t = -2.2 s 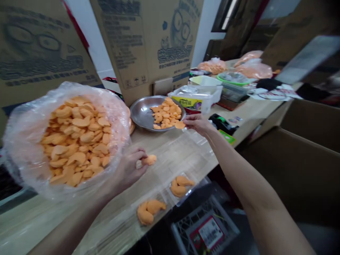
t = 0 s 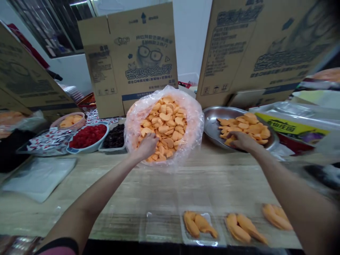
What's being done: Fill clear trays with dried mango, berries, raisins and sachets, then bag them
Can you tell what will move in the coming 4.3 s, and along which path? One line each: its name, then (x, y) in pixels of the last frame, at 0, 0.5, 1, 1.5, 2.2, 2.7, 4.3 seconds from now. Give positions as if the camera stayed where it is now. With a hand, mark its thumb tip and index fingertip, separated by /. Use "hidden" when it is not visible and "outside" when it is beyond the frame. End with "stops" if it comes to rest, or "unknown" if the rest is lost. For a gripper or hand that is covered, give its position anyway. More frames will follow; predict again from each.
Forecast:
small dried mango piece: hidden (143, 136) (121, 168) outside (113, 182) outside outside
long dried mango slice: hidden (245, 140) (133, 197) (81, 249) (138, 174) outside outside
left hand: (152, 145)/(156, 144) (149, 147)/(149, 147) unknown
right hand: (228, 141)/(227, 137) (232, 136)/(245, 135) (171, 175)/(176, 166) (144, 192)/(150, 181) (154, 162)/(160, 155) (160, 224)/(159, 215) (150, 151)/(154, 152)

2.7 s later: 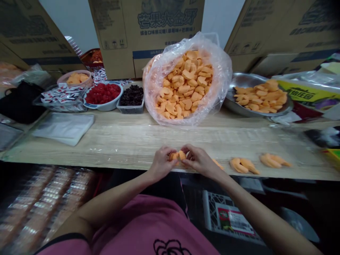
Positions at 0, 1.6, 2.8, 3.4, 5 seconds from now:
long dried mango slice: (182, 155) (184, 162) stops
small dried mango piece: hidden (167, 118) (149, 159) (148, 154) (144, 157)
long dried mango slice: hidden (173, 114) (153, 157) stops
left hand: (175, 159)/(177, 154) (163, 117)/(166, 117) (145, 158)/(146, 159) (144, 158)/(145, 161) (158, 97)/(162, 99)
right hand: (183, 159)/(182, 154) (170, 110)/(174, 111) (155, 155)/(153, 155) (155, 157)/(151, 160) unknown

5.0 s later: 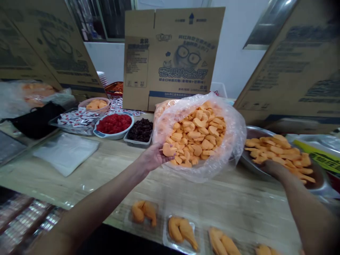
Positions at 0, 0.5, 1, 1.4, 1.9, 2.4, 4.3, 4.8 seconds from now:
small dried mango piece: (168, 149) (152, 161) (117, 179) (92, 188) (105, 199) hidden (109, 197) (109, 197)
long dried mango slice: hidden hidden (269, 160) (138, 196) (117, 203) (114, 198) (117, 196) (117, 196)
small dried mango piece: hidden hidden hidden hidden hidden hidden (191, 151) (144, 165)
left hand: (166, 143)/(171, 145) (156, 167)/(156, 154) (118, 182)/(120, 170) (95, 192)/(101, 179) (101, 204)/(106, 201) (106, 203)/(110, 191) (190, 157)/(191, 151) (144, 162)/(145, 157)

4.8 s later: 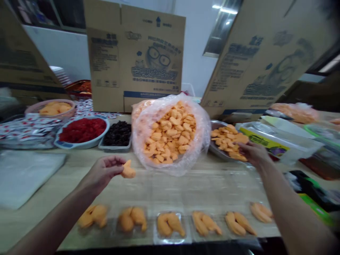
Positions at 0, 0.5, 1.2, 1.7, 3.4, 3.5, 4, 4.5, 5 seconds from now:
small dried mango piece: (127, 170) outside (42, 223) hidden (34, 213) stops
long dried mango slice: (241, 139) (181, 166) (55, 222) hidden (50, 213) stops
handful of red dried berries: hidden hidden hidden hidden (74, 112) (73, 113) (63, 161) (45, 197) (30, 196)
left hand: (127, 167)/(127, 162) outside/(5, 202) (44, 219)/(48, 221) (51, 216)/(50, 221) (75, 107)/(74, 108) (74, 106)/(73, 108) (67, 151)/(66, 152) (51, 185)/(49, 185) (35, 188)/(41, 185)

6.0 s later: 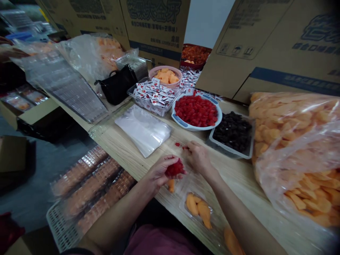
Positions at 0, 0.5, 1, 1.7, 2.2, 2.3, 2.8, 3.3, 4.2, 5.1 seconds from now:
handful of red dried berries: (175, 169) (186, 178) (181, 171) (179, 171) (190, 181) (193, 184) (191, 179) (205, 189) (216, 198) (223, 204)
red dried berry: hidden hidden hidden hidden hidden hidden hidden (217, 183) (213, 171) (213, 171)
red dried berry: hidden hidden hidden hidden hidden hidden hidden hidden (230, 188) (225, 176)
left hand: (180, 158)/(179, 160) (193, 170)/(196, 170) (188, 165)/(186, 164) (184, 164)/(183, 164) (201, 174)/(196, 174) (204, 177)/(198, 178) (199, 179)/(198, 173) (218, 192)/(211, 185) (225, 205)/(224, 194) (230, 206)/(231, 196)
right hand: (187, 148)/(185, 151) (193, 170)/(189, 170) (194, 153)/(191, 156) (190, 160)/(188, 160) (197, 178)/(194, 174) (203, 182)/(201, 178) (207, 164)/(203, 167) (220, 186)/(220, 185) (233, 187)/(231, 186) (236, 206)/(230, 205)

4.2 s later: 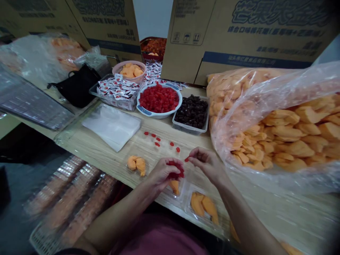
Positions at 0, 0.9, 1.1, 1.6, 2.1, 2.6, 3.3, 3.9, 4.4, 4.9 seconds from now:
handful of red dried berries: (175, 170) (180, 173) (179, 172) (175, 169) (189, 178) (191, 177) (204, 184) (195, 183) (202, 186) (213, 194)
red dried berry: (187, 159) (188, 151) stops
red dried berry: hidden hidden hidden hidden (205, 167) (202, 160) stops
red dried berry: hidden hidden hidden hidden hidden hidden hidden (214, 183) (218, 168) (230, 175)
left hand: (181, 173)/(183, 165) (185, 173)/(187, 165) (184, 172)/(185, 166) (179, 170)/(178, 162) (197, 174)/(193, 172) (197, 175)/(198, 170) (211, 182)/(209, 177) (206, 178)/(205, 173) (215, 178)/(208, 179) (230, 187)/(223, 188)
right hand: (188, 158)/(189, 158) (190, 171)/(186, 172) (192, 159)/(190, 161) (192, 159)/(188, 162) (210, 170)/(206, 170) (206, 164)/(202, 166) (220, 170)/(216, 170) (216, 187)/(212, 186) (226, 172)/(220, 173) (230, 188)/(225, 189)

